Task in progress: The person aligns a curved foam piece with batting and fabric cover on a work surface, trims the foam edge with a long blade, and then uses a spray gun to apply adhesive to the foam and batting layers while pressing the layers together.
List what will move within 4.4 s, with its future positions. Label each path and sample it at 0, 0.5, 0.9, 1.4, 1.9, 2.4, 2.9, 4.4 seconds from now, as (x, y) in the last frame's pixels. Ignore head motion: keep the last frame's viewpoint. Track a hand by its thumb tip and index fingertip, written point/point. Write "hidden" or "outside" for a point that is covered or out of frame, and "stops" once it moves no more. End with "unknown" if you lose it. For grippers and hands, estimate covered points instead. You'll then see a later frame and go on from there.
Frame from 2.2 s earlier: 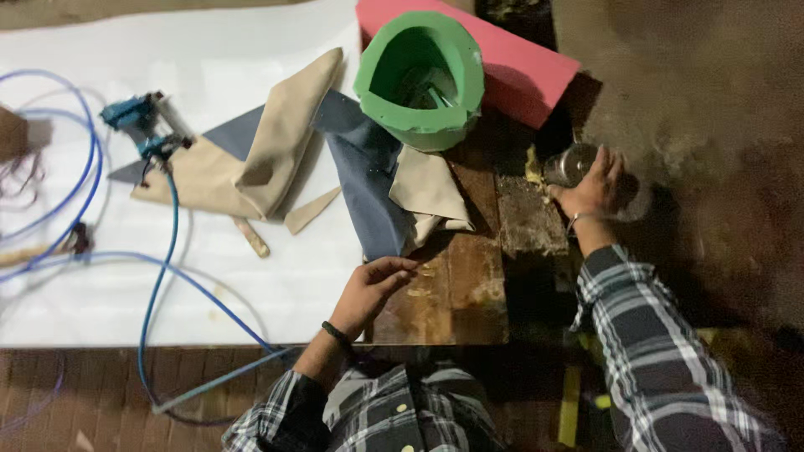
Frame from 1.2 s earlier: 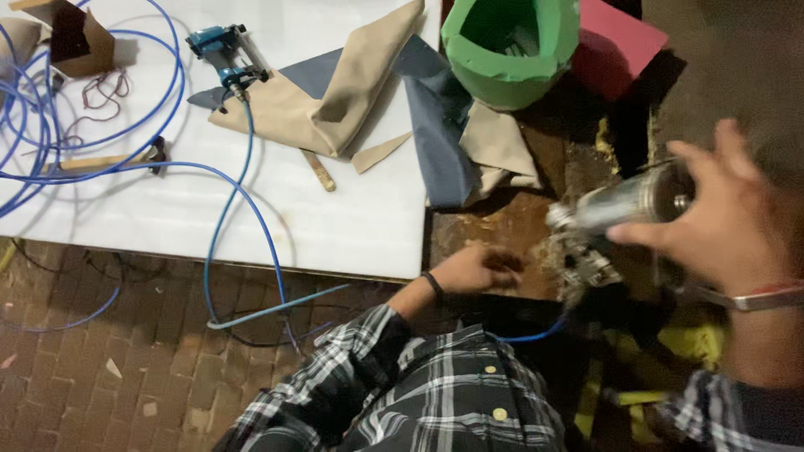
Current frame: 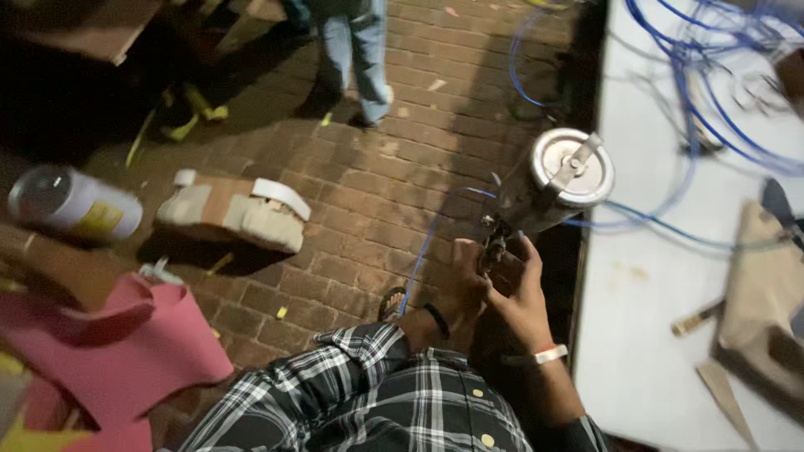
metal spray gun with cup: (534, 198) (386, 45) outside outside outside outside outside outside
left hand: (491, 279)/(490, 254) (360, 164)/(354, 110) (266, 79)/(270, 68) (180, 2)/outside (96, 12)/(98, 10) (4, 34)/(7, 31) outside (27, 21)/(39, 19)
right hand: (487, 285)/(527, 238) (360, 125)/(371, 82) (309, 18)/(307, 5) outside outside outside outside outside

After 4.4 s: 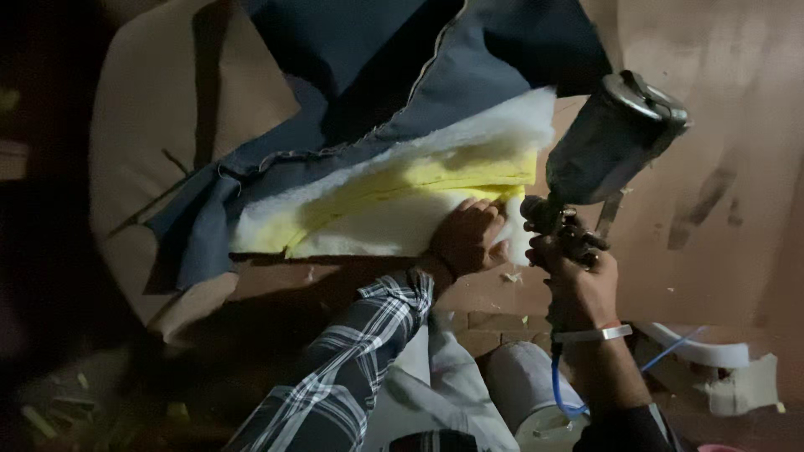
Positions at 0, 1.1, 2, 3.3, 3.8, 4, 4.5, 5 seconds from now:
metal spray gun with cup: (593, 167) (608, 174) (598, 154) (576, 164) (548, 158) (545, 160) (547, 165) (565, 152)
left hand: (506, 244)/(501, 220) (503, 243)/(503, 219) (503, 243)/(506, 221) (474, 243)/(459, 198) (469, 247)/(460, 216) (470, 247)/(462, 216) stops
right hand: (550, 245)/(548, 224) (553, 251)/(562, 233) (568, 238)/(568, 221) (550, 252)/(544, 242) (531, 259)/(531, 241) (526, 250)/(534, 235) (521, 250)/(529, 229) (553, 256)/(559, 235)

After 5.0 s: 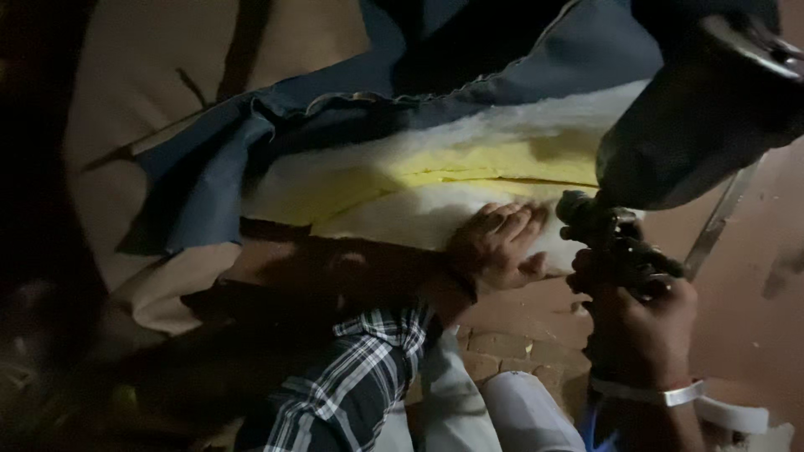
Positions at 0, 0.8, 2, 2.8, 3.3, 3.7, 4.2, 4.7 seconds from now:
metal spray gun with cup: (660, 166) (587, 156) (591, 155) (534, 159) (548, 162) (453, 173) (475, 168) (559, 186)
left hand: (546, 254)/(540, 215) (481, 262)/(462, 214) (487, 264)/(473, 221) (432, 255)/(428, 227) (402, 243)/(416, 221) (416, 237)/(426, 220) (422, 241)/(420, 217) (415, 256)/(414, 229)
right hand: (624, 286)/(633, 262) (560, 271)/(566, 250) (560, 278)/(566, 255) (516, 268)/(525, 241) (519, 279)/(537, 248) (450, 293)/(453, 269) (453, 273)/(465, 242) (545, 294)/(555, 276)

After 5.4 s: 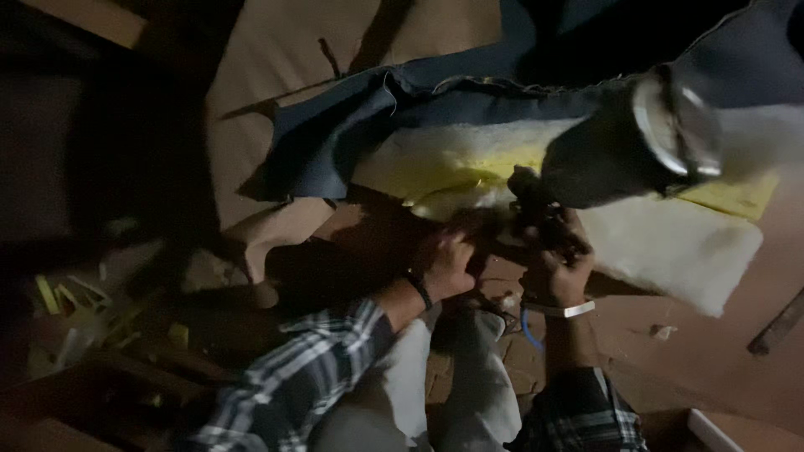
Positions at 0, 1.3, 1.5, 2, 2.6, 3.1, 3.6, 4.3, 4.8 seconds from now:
metal spray gun with cup: (593, 169) (602, 179) (600, 180) (603, 180) (660, 250) (697, 261) (704, 264) (718, 264) (739, 268)
left hand: (479, 250)/(483, 243) (473, 180)/(476, 163) (481, 174)/(479, 163) (469, 221)/(469, 163) (507, 201)/(513, 160) (555, 198)/(554, 154) (551, 177)/(557, 147) (568, 209)/(576, 167) (583, 208)/(591, 163)
right hand: (544, 247)/(564, 208) (538, 236)/(561, 205) (540, 239)/(562, 206) (542, 237)/(562, 206) (594, 290)/(597, 281) (613, 305)/(617, 300) (636, 300)/(636, 292) (640, 308)/(642, 306) (657, 306)/(653, 301)

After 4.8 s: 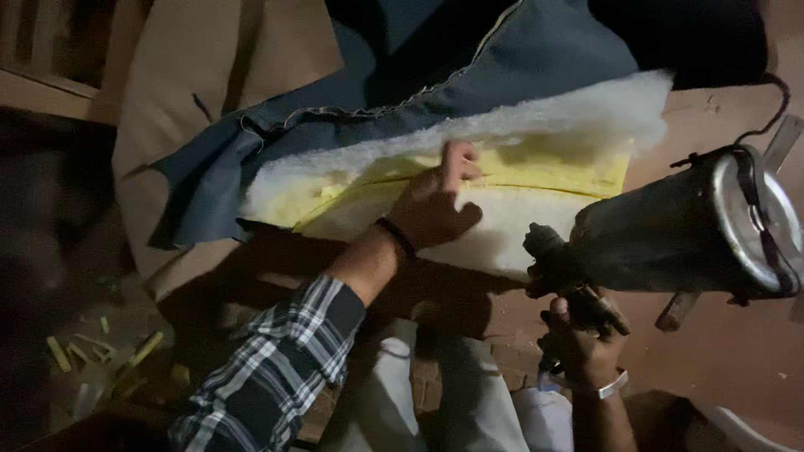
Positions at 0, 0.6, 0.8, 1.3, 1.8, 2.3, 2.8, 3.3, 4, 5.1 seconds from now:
metal spray gun with cup: (634, 245) (670, 256) (684, 262) (741, 264) (771, 267) (756, 283) (736, 277) (634, 284) (589, 297) (688, 357)
left hand: (471, 205)/(468, 159) (502, 209)/(511, 160) (505, 200)/(509, 144) (533, 212)/(543, 157) (607, 201)/(603, 144) (608, 227)/(650, 161) (423, 173)/(409, 155) (354, 195)/(338, 166) (377, 225)/(373, 184) (417, 227)/(399, 177)
right hand: (561, 296)/(560, 290) (590, 311)/(594, 302) (606, 317)/(614, 307) (654, 318)/(661, 298) (678, 329)/(685, 313) (680, 346)/(690, 332) (722, 331)/(689, 308) (585, 365)/(590, 343) (502, 408)/(516, 387) (545, 430)/(565, 381)

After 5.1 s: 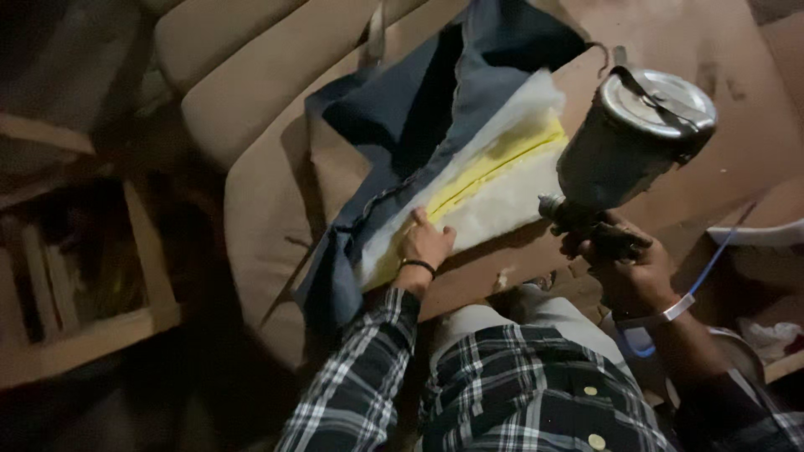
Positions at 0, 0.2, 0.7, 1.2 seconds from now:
metal spray gun with cup: (612, 169) (629, 163) (726, 123) outside
left hand: (447, 228)/(415, 208) (453, 222)/(418, 207) (552, 151)/(560, 148) (768, 89)/(780, 108)
right hand: (587, 244)/(580, 221) (601, 237)/(597, 212) (690, 217)/(697, 197) outside

